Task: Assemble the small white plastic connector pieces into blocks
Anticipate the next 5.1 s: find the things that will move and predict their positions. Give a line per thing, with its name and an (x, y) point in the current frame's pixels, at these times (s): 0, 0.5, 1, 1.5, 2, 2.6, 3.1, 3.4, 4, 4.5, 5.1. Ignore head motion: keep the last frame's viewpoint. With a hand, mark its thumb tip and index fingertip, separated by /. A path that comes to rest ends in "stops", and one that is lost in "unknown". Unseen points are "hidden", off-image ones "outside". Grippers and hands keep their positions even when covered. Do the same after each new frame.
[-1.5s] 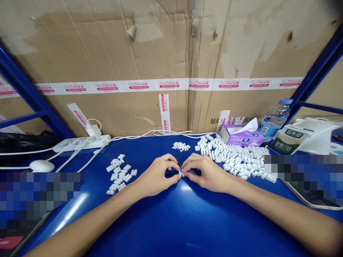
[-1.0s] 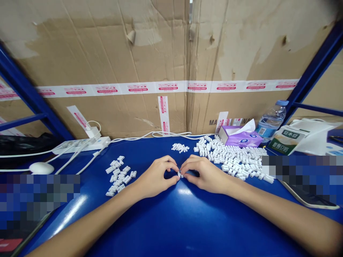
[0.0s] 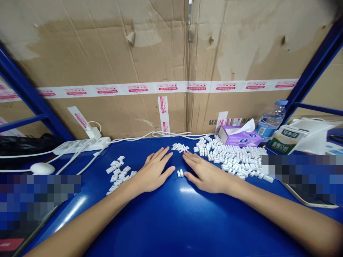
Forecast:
left hand: (174, 167)/(174, 154) (176, 164)/(178, 155) (175, 162)/(176, 153) (168, 158)/(172, 160) (177, 171)/(180, 175) (179, 172)/(179, 174) (180, 174)/(178, 177) (179, 174)/(178, 177) (178, 174)/(180, 176) (175, 172)/(177, 175) (173, 173)/(178, 176)
right hand: (184, 175)/(181, 156) (184, 175)/(181, 157) (184, 175)/(180, 158) (184, 175)/(180, 160) (185, 175)/(179, 166) (183, 178)/(180, 174) (183, 179)/(181, 175) (182, 178)/(180, 175) (183, 178)/(181, 175) (183, 178)/(180, 175) (180, 181)/(179, 178)

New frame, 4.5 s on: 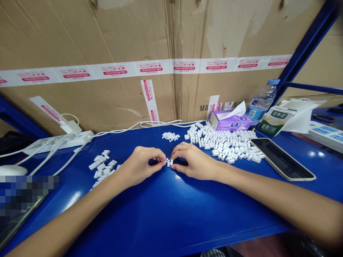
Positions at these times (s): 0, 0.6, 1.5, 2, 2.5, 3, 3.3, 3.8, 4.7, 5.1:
left hand: (164, 162)/(166, 164) (162, 163)/(167, 165) (161, 163)/(168, 165) (165, 164)/(169, 167) (166, 165)/(171, 167) (167, 163)/(170, 164) (168, 164)/(170, 165) (163, 153)/(165, 151) (163, 158)/(162, 146) (163, 159)/(162, 146)
right hand: (172, 167)/(170, 164) (170, 170)/(169, 167) (170, 170)/(169, 168) (170, 170)/(170, 168) (170, 170)/(169, 167) (173, 167)/(170, 165) (173, 167)/(170, 166) (173, 165)/(169, 156) (175, 164)/(173, 147) (174, 164)/(173, 147)

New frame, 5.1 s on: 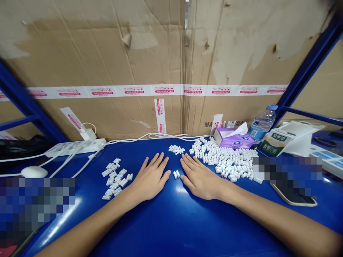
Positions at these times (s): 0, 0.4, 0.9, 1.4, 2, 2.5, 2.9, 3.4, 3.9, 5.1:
white plastic connector block: (130, 177) (130, 177) (130, 177) (130, 177) (130, 177) (136, 178) (175, 178) stops
left hand: (169, 171)/(168, 158) (168, 170)/(168, 159) (186, 151)/(187, 144) (177, 161)/(183, 157) (142, 152)/(144, 152) (134, 178)/(136, 180) (172, 177)/(176, 180) (174, 180)/(176, 178) (174, 181)/(175, 180) (175, 182)/(178, 181)
right hand: (180, 178)/(179, 160) (180, 179)/(176, 182) (198, 164)/(199, 167) (191, 159)/(191, 158) (191, 159)/(189, 161) (186, 168)/(185, 170) (185, 170)/(184, 172) (185, 167)/(178, 162) (182, 165)/(176, 161) (179, 181)/(176, 183)

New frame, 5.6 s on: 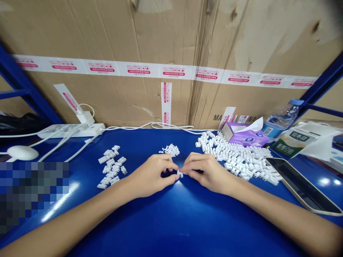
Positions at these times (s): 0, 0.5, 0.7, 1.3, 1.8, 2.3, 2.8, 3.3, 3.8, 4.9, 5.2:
left hand: (179, 176)/(181, 177) (179, 175)/(179, 178) (179, 176)/(181, 176) (179, 176)/(181, 176) (179, 176)/(182, 175) (169, 158)/(170, 156) (160, 155)/(161, 147) (161, 155)/(163, 159) (174, 169)/(176, 171) (171, 172)/(175, 180) (170, 172)/(176, 179)
right hand: (185, 171)/(179, 175) (185, 175)/(177, 176) (190, 172)/(178, 175) (193, 173)/(180, 180) (191, 165)/(179, 155) (184, 169)/(182, 152) (184, 170)/(183, 152) (184, 170)/(182, 153) (184, 174)/(178, 166) (182, 178)/(180, 175) (181, 179)/(180, 176)

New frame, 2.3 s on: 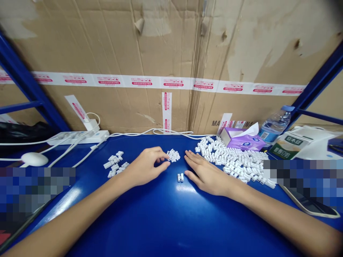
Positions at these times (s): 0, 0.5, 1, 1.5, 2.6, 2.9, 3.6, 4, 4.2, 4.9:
left hand: (170, 163)/(171, 160) (161, 160)/(163, 152) (162, 160)/(164, 163) (175, 173)/(177, 175) (173, 176)/(176, 183) (172, 176)/(177, 182) (176, 175)/(179, 183) (177, 177)/(182, 181) (176, 178)/(183, 180) (177, 178)/(179, 181)
right hand: (185, 174)/(183, 157) (184, 174)/(183, 157) (185, 174)/(182, 157) (185, 178)/(179, 170) (183, 182)/(181, 179) (182, 183)/(181, 180) (182, 184)/(181, 180) (182, 184)/(181, 182) stops

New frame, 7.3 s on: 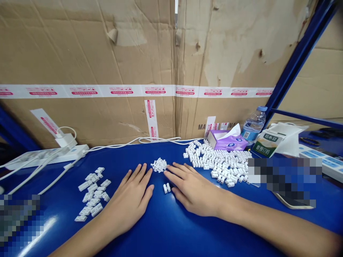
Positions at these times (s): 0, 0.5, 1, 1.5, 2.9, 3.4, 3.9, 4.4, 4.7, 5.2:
white plastic connector block: (106, 196) (106, 196) (106, 196) (106, 196) hidden (113, 196) (157, 190) stops
left hand: (151, 185)/(153, 170) (152, 185)/(153, 170) (152, 185)/(153, 170) (151, 185)/(153, 170) (114, 191)/(122, 189) (117, 192)/(125, 190) (159, 193)/(161, 188) (156, 192)/(160, 182) stops
right hand: (173, 191)/(163, 174) (177, 189)/(179, 191) (172, 193)/(170, 169) (164, 206)/(165, 174) stops

